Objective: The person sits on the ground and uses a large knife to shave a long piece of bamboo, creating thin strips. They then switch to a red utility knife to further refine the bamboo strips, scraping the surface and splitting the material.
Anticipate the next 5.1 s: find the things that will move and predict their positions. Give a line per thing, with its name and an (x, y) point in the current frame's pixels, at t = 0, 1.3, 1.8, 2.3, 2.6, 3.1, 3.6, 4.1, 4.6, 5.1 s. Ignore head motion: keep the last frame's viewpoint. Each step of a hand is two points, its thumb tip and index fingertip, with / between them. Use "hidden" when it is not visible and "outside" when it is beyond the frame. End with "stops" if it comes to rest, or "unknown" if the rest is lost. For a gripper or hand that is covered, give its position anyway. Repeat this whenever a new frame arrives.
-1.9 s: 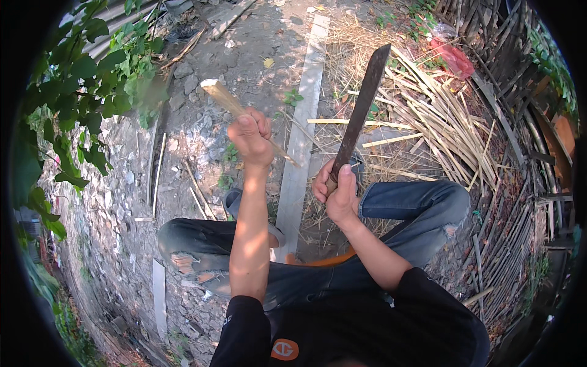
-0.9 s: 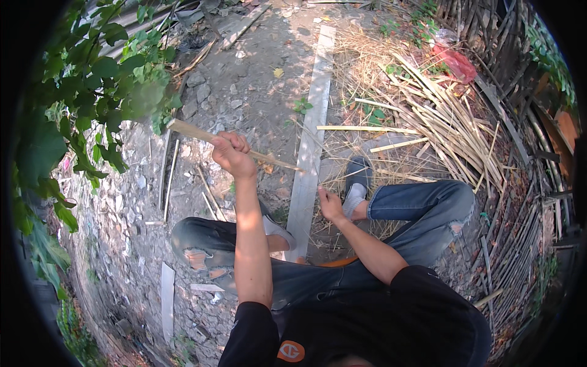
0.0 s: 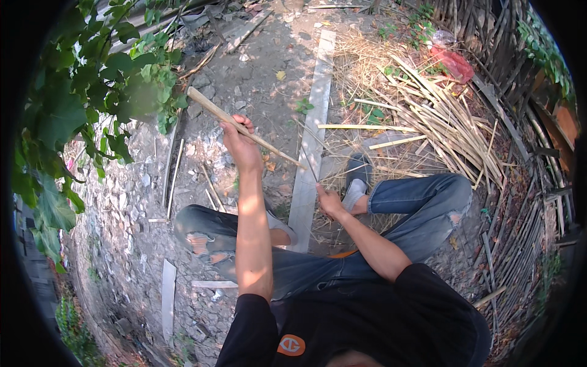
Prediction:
long bamboo strip: (251, 135) (267, 114) (249, 126) (250, 183) (267, 227) (243, 184) (226, 180) (282, 162) (285, 142) (281, 147)
large dark machete: (311, 168) (326, 113) (394, 109) (469, 207) (424, 236) (419, 251) stops
red utility knife: hidden hidden (373, 229) (372, 236) (372, 239) (371, 242) (374, 243) (431, 177) (353, 107) (328, 86)
left hand: (220, 122)/(242, 120) (244, 93)/(261, 106) (222, 114)/(245, 117) (221, 174)/(250, 171) (257, 231)/(265, 224) (244, 243)/(239, 221) (236, 246)/(231, 228) (276, 216)/(277, 199) (278, 223)/(277, 205) (279, 216)/(278, 198)
right hand: (319, 184)/(321, 200) (336, 143)/(329, 164) (401, 151)/(383, 167) (457, 222)/(455, 229) (413, 258)/(425, 257) (371, 253)/(377, 245) (371, 246)/(379, 243) (427, 182)/(424, 178) (367, 132)/(359, 97) (346, 109)/(332, 86)

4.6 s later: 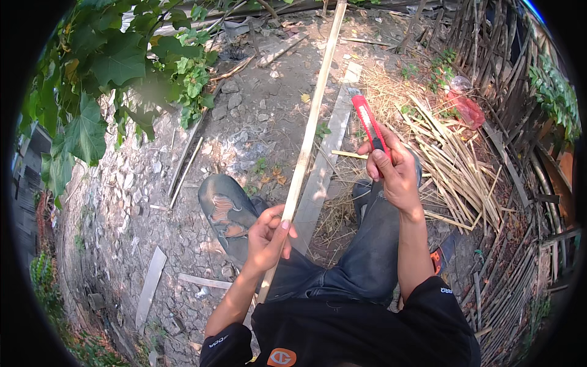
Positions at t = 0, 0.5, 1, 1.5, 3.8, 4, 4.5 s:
long bamboo strip: (305, 151) (300, 155) (331, 146) (300, 124) (312, 149) (328, 163) (316, 139)
red utility knife: (369, 126) (353, 105) (359, 68) (332, 88) (339, 126) (388, 76) (367, 80)
left hand: (285, 222)/(287, 206) (287, 216)/(289, 201) (313, 186)/(316, 171) (296, 128)/(305, 125) (305, 161)/(309, 152) (308, 185)/(316, 169) (301, 164)/(306, 156)
right hand: (377, 150)/(374, 122) (363, 128)/(354, 109) (342, 84)/(353, 99) (334, 97)/(333, 100) (333, 125)/(351, 134) (390, 86)/(402, 103) (363, 89)/(373, 98)

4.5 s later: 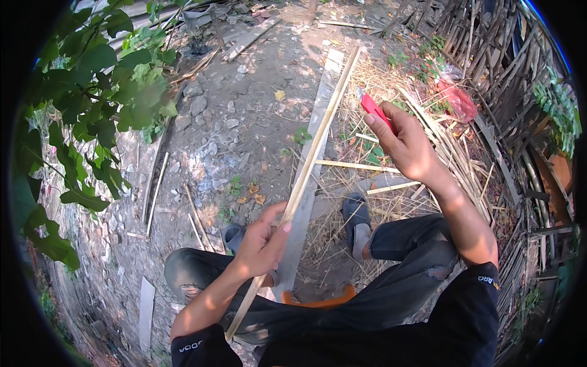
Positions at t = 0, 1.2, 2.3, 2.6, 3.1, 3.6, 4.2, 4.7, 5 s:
long bamboo strip: (300, 185) (298, 200) (293, 187) (295, 184) (297, 201) (295, 203) (298, 207) (294, 212) (298, 205)
red utility knife: (377, 113) (343, 134) (342, 149) (318, 175) (351, 130) (354, 123) (357, 136) (353, 143) (355, 137)
left hand: (285, 226)/(288, 207) (292, 228)/(292, 207) (296, 198)/(295, 190) (298, 190)/(301, 180) (291, 220)/(297, 210) (283, 231)/(298, 222) (288, 231)/(298, 223) (285, 237)/(292, 225) (284, 232)/(294, 225)
right hand: (368, 120)/(378, 130) (337, 136)/(355, 143) (336, 157)/(354, 165) (313, 181)/(334, 183) (344, 134)/(362, 138) (349, 127)/(359, 151) (349, 138)/(365, 149) (352, 151)/(369, 153) (349, 138)/(365, 156)

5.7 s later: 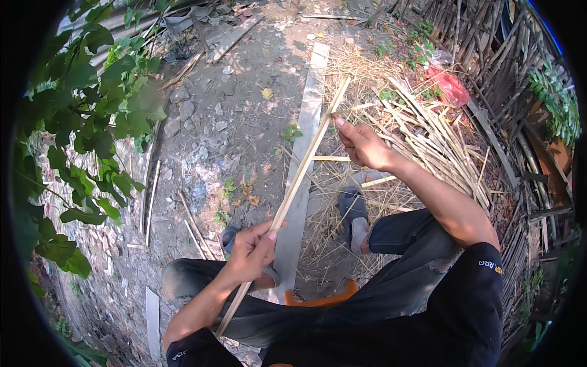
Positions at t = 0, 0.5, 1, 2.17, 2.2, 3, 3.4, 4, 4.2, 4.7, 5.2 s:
long bamboo strip: (287, 202) (288, 206) (281, 212) (285, 205) (283, 205) (278, 207) (285, 200) (290, 213) (282, 206) (271, 208) (294, 190)
red utility knife: (338, 121) (353, 114) (336, 129) (348, 120) (336, 144) (416, 84) (316, 183) (371, 121) (350, 125) (411, 91) (332, 117)
left hand: (273, 235)/(285, 223) (273, 238)/(281, 221) (268, 248)/(277, 233) (271, 242)/(278, 225) (269, 244)/(276, 225) (260, 251)/(265, 233) (266, 245)/(271, 228) (269, 252)/(273, 232) (265, 249)/(269, 230) (254, 247)/(265, 232) (278, 211)/(303, 206)
right hand: (337, 120)/(348, 148) (348, 120)/(365, 127) (344, 121)/(361, 132) (341, 137)/(358, 141) (337, 145)/(355, 147) (413, 88)/(419, 112) (319, 178)/(341, 179) (355, 131)/(369, 133) (342, 134)/(358, 139) (413, 90)/(422, 114) (312, 130)/(322, 143)

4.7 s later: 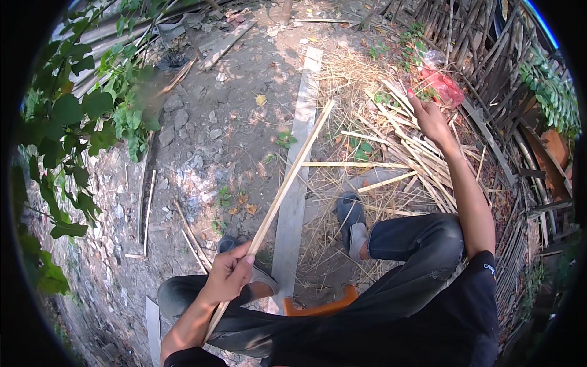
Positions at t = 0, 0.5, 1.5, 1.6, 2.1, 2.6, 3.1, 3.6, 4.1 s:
long bamboo strip: (270, 217) (292, 200) (289, 224) (292, 225) (272, 198) (273, 199) (273, 199) (271, 202) (270, 206)
red utility knife: (411, 95) (330, 124) (351, 104) (354, 110) (351, 108) (351, 106) (314, 155) (291, 206) (305, 161)
left hand: (252, 257)/(264, 241) (276, 222)/(301, 216) (282, 252)/(285, 226) (284, 257)/(286, 232) (269, 233)/(269, 209) unknown
right hand: (413, 94)/(422, 119) (310, 138)/(321, 151) (341, 111)/(359, 132) (352, 112)/(368, 132) (351, 117)/(340, 110) (354, 120)/(345, 105) (320, 165)/(324, 160) (288, 216)/(313, 214) (304, 153)/(326, 158)

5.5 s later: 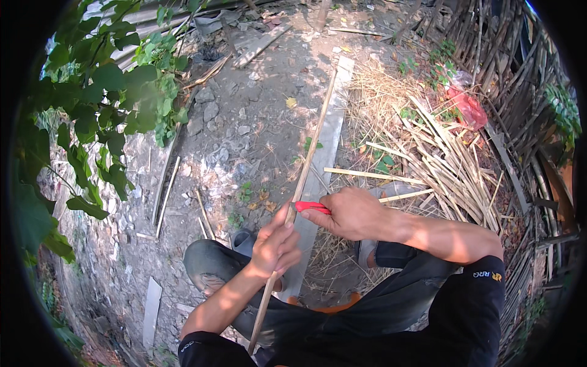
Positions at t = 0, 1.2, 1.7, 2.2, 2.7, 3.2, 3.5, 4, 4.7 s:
long bamboo strip: (294, 204) (301, 198) (304, 226) (297, 198) (297, 197) (305, 215) (299, 209) (296, 208) (306, 225)
red utility knife: (313, 207) (323, 205) (379, 118) (388, 119) (323, 178) (429, 119) (378, 127) (317, 205) (450, 115)
left hand: (287, 225)/(293, 200) (294, 228)/(298, 201) (294, 257)/(300, 229) (279, 236)/(289, 210) (284, 221)/(293, 201) (280, 255)/(292, 233) (290, 238)/(294, 215) (294, 234)/(293, 210) (291, 266)/(294, 240)
right hand: (306, 215)/(334, 217) (319, 210)/(343, 213) (376, 116)/(392, 139) (384, 123)/(399, 144) (318, 184)/(341, 189) (424, 120)/(430, 140) (377, 131)/(393, 155) (315, 214)/(338, 209) (446, 112)/(448, 137)

